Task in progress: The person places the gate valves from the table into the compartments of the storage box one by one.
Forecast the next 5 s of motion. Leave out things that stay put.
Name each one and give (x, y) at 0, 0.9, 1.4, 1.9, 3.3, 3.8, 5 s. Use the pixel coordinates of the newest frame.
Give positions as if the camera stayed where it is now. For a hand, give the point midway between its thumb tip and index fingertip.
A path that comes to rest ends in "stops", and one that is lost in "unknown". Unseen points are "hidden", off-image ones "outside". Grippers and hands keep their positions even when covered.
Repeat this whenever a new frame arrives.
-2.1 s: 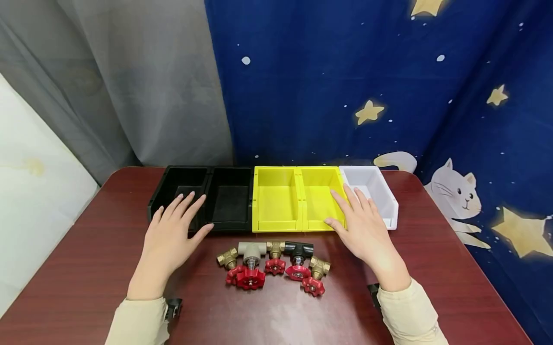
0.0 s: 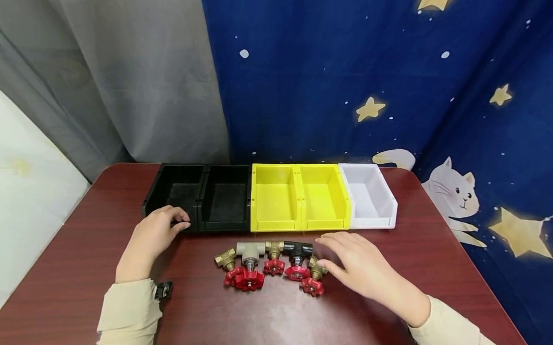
brass gate valve with red handwheel: (316, 274) (316, 272) (315, 272) (322, 274) (366, 223) (373, 209) (361, 194)
right hand: (313, 254) (304, 276) (305, 275) (312, 276) (357, 226) (364, 211) (354, 198)

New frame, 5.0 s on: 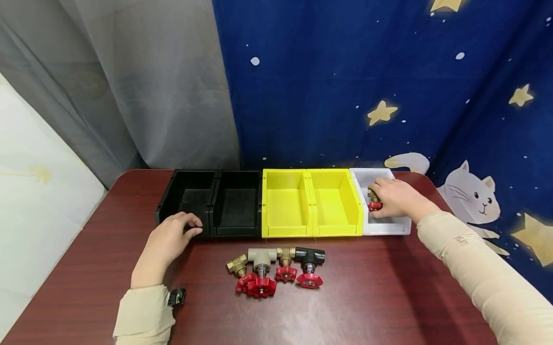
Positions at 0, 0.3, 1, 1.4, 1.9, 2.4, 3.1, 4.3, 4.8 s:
right hand: (367, 203) (362, 205) (359, 205) (359, 204) (370, 201) (376, 206) (341, 234) (300, 265) (293, 266)

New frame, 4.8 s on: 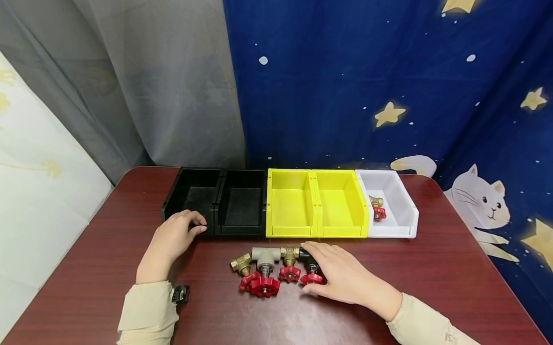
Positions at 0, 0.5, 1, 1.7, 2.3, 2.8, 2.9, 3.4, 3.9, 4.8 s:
black gate valve with red handwheel: (313, 267) (312, 268) (314, 266) (329, 256) (336, 234) (336, 219) (335, 216) (335, 206) (334, 200) (327, 204)
right hand: (297, 267) (297, 268) (299, 265) (313, 255) (321, 234) (322, 220) (323, 217) (323, 207) (322, 200) (319, 206)

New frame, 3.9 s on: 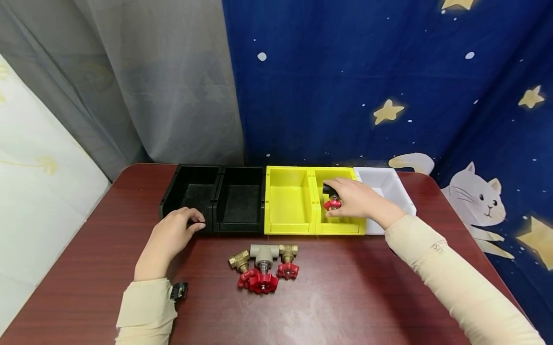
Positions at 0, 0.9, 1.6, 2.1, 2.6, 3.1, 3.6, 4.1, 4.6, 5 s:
right hand: (321, 198) (317, 204) (318, 206) (317, 204) (322, 196) (313, 199) (306, 214) (291, 233) (282, 248) (278, 257)

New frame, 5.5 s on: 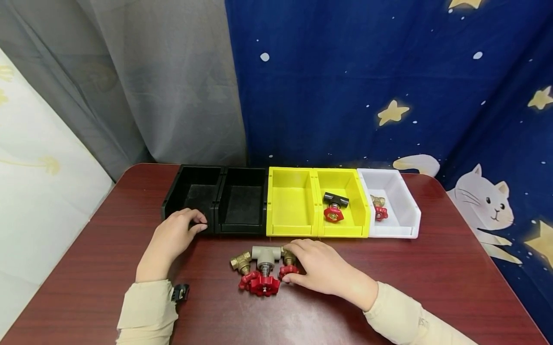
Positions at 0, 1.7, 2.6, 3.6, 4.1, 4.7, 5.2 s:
brass gate valve with red handwheel: (289, 263) (289, 263) (292, 258) (291, 232) (290, 214) (288, 206) (285, 204)
right hand: (279, 263) (277, 263) (277, 257) (278, 231) (279, 216) (279, 208) (278, 208)

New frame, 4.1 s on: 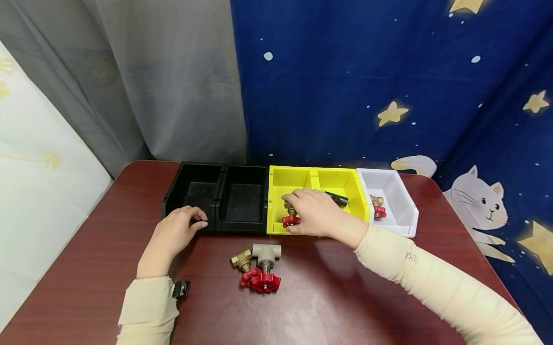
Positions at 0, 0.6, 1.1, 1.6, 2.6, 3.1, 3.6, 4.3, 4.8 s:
brass gate valve with red handwheel: (291, 213) (289, 204) stops
right hand: (280, 214) (280, 206) (278, 206) (276, 209) (274, 209) (274, 202) (281, 206) (295, 208) (321, 201)

